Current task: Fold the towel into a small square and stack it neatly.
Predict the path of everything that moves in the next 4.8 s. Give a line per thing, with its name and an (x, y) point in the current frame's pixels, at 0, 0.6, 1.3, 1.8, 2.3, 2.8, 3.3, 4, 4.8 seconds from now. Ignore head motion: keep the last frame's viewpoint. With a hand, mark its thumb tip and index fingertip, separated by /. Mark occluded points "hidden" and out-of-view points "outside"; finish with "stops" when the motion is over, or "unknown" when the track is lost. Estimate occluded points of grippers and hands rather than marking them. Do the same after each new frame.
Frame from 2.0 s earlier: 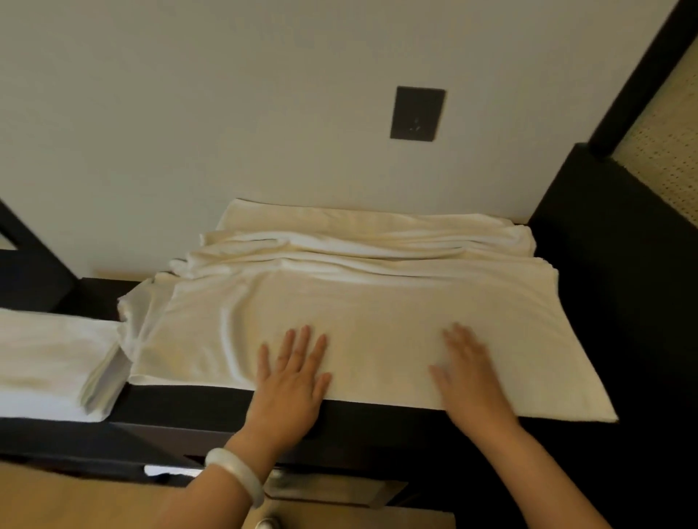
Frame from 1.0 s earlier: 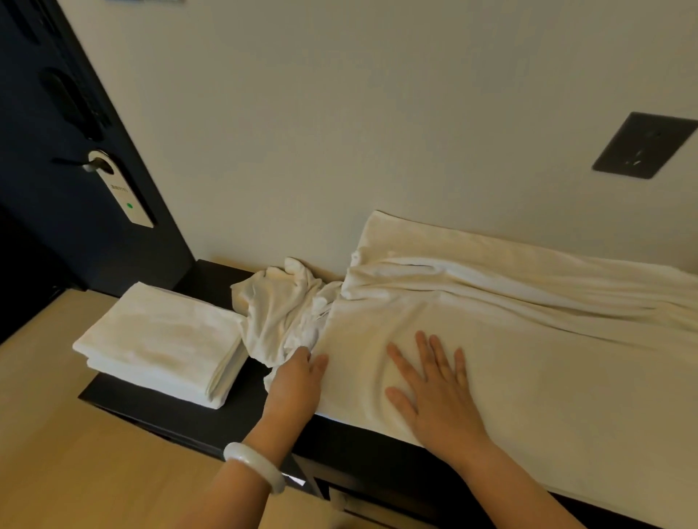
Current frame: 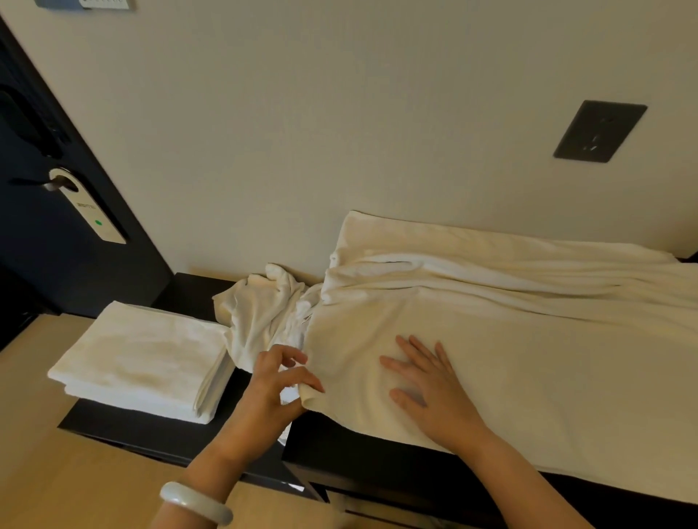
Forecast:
large white towel: (513, 354) (520, 333) (495, 350) (502, 352) (502, 374) (476, 337) (463, 322) (469, 312) (475, 311)
left hand: (329, 401)/(328, 386) (317, 326)/(308, 338) (339, 244)/(336, 265) (352, 292)/(349, 306) (323, 295)/(324, 316) (327, 256)/(325, 266) (329, 238)/(328, 251) (344, 212)/(332, 231) (349, 221)/(345, 225)
right hand: (394, 389)/(378, 357) (565, 422)/(556, 418) (606, 299)/(623, 320) (559, 336)/(566, 340) (627, 339)/(631, 356) (539, 271)/(537, 277) (519, 262)/(520, 270) (532, 268)/(555, 264) (533, 258)/(539, 252)

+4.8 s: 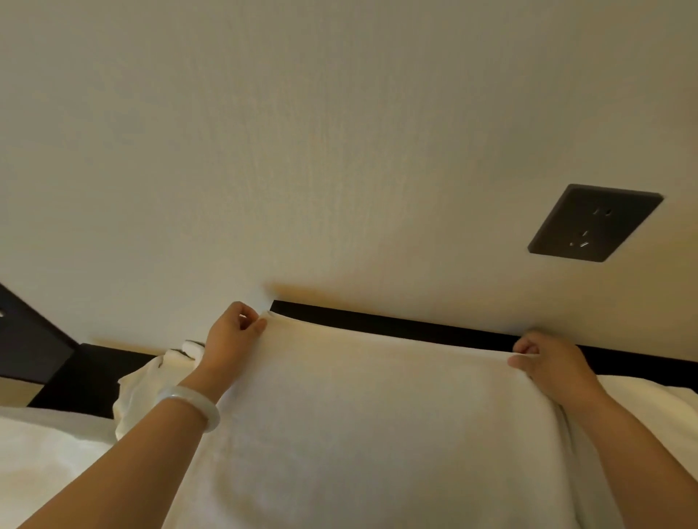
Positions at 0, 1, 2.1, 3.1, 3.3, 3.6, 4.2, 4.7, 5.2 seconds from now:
large white towel: (431, 442) (439, 447) (387, 509) outside outside outside outside outside outside
left hand: (260, 317)/(256, 322) (290, 401)/(277, 359) outside outside outside outside outside/(354, 460) outside/(416, 491) outside/(369, 470)
right hand: (507, 362)/(515, 358) (452, 393)/(453, 360) (272, 380)/(282, 339) (379, 418)/(383, 371) (363, 403)/(375, 360) (365, 403)/(377, 361) (497, 513)/(497, 441) outside/(497, 464) outside

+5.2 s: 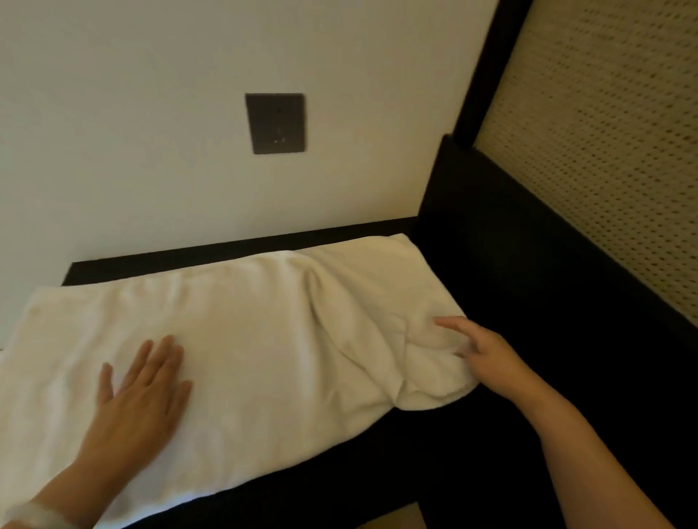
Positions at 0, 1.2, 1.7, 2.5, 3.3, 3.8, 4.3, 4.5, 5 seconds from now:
large white towel: (224, 365) (205, 377) (208, 372) (218, 366) (240, 369) (240, 369) (242, 357) (248, 356) (248, 358)
left hand: (186, 380)/(178, 346) (253, 377)/(246, 335) (253, 377)/(245, 337) (270, 381)/(262, 336) (297, 370)/(288, 331) (285, 311)/(274, 288) (281, 312)/(273, 293) stops
right hand: (457, 352)/(431, 324) (423, 417)/(414, 384) (463, 347)/(454, 359) (433, 374)/(431, 366) (388, 308)/(396, 274) (388, 263)/(387, 267) (391, 270)/(389, 261) (396, 249)/(395, 242) (375, 279)/(378, 275)

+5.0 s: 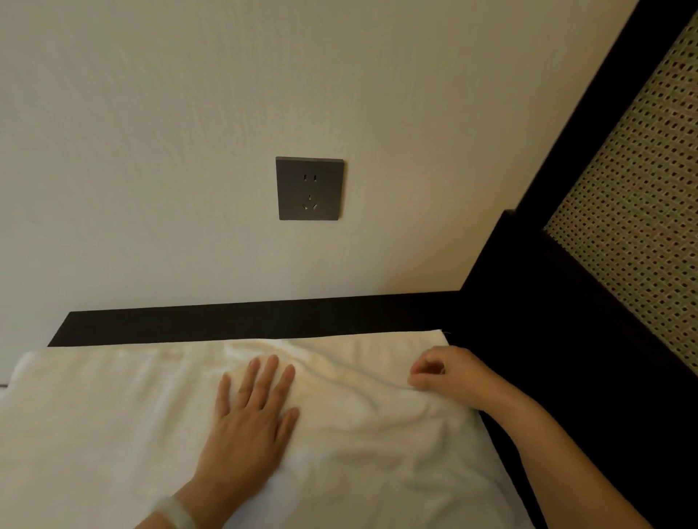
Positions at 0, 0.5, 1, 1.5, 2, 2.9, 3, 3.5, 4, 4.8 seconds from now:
large white towel: (245, 436) (253, 449) (249, 456) (253, 447) (268, 431) (270, 435) (270, 435) (267, 435) (269, 430) (258, 421)
left hand: (292, 409)/(285, 380) (355, 403)/(373, 394) (336, 420)/(319, 391) (350, 374)/(347, 354) (331, 339)/(324, 334) (320, 342)/(314, 332) (318, 344)/(312, 335) (304, 335)/(296, 333) (294, 343)/(270, 331) (378, 363)/(384, 331)
right hand: (406, 380)/(410, 376) (459, 467)/(463, 468) (421, 428)/(462, 446) (454, 384)/(456, 375) (435, 337)/(437, 323) (429, 344)/(433, 335) (428, 345)/(430, 338) (429, 343)/(431, 331) (429, 329)/(435, 321) (410, 340)/(425, 314)

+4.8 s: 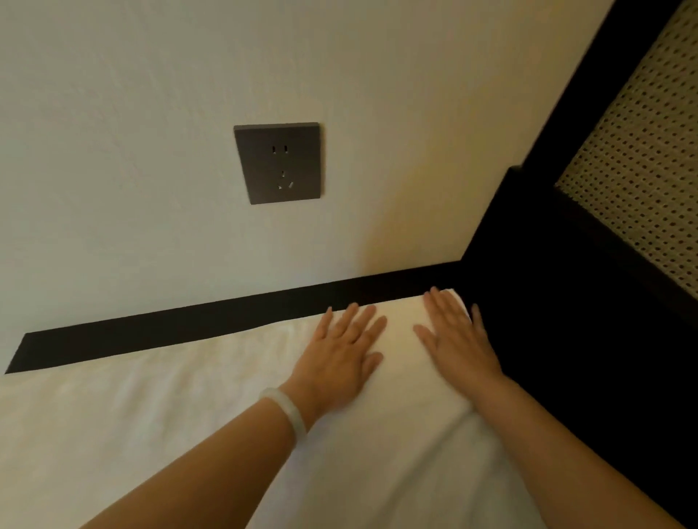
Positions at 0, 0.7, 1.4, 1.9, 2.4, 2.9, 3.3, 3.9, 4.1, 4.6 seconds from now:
large white towel: (256, 431) (312, 446) (315, 440) (313, 425) (278, 443) stops
left hand: (381, 352)/(384, 315) (456, 371)/(470, 336) (457, 358)/(468, 320) (459, 358)/(470, 318) (459, 353)/(465, 310) (468, 360)/(476, 324) (438, 332)/(437, 297) (330, 363)/(333, 329) (236, 344)/(222, 321) (345, 399)/(338, 354)
right hand: (413, 322)/(426, 290) outside/(555, 525) outside (581, 528)/(597, 498) (528, 481)/(559, 435) (471, 442)/(484, 404) (435, 414)/(446, 382) (395, 315)/(402, 284) (408, 306)/(418, 280) (412, 323)/(429, 298)

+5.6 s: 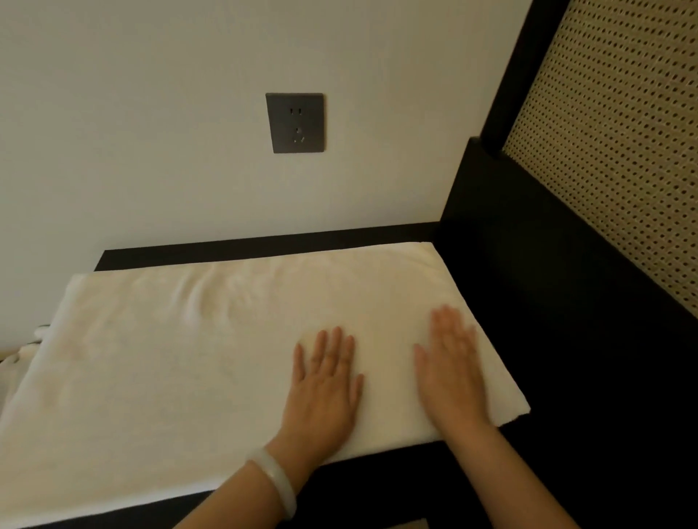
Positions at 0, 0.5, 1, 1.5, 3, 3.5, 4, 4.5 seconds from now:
large white towel: (262, 365) (262, 365) (262, 365) (262, 365) (262, 365) (253, 365) (248, 363) (212, 366)
left hand: (355, 377)/(343, 349) (229, 380)/(217, 349) (120, 333)/(109, 313) (124, 280)/(105, 266) (353, 384)/(353, 352) (303, 371)/(300, 343) (307, 372)/(304, 343) (205, 341)/(219, 338)
right hand: (419, 347)/(437, 322) (339, 346)/(353, 311) (264, 304)/(274, 274) (260, 306)/(273, 275) (374, 371)/(375, 344) (483, 348)/(492, 338) (478, 352)/(483, 360) (236, 355)/(245, 336)

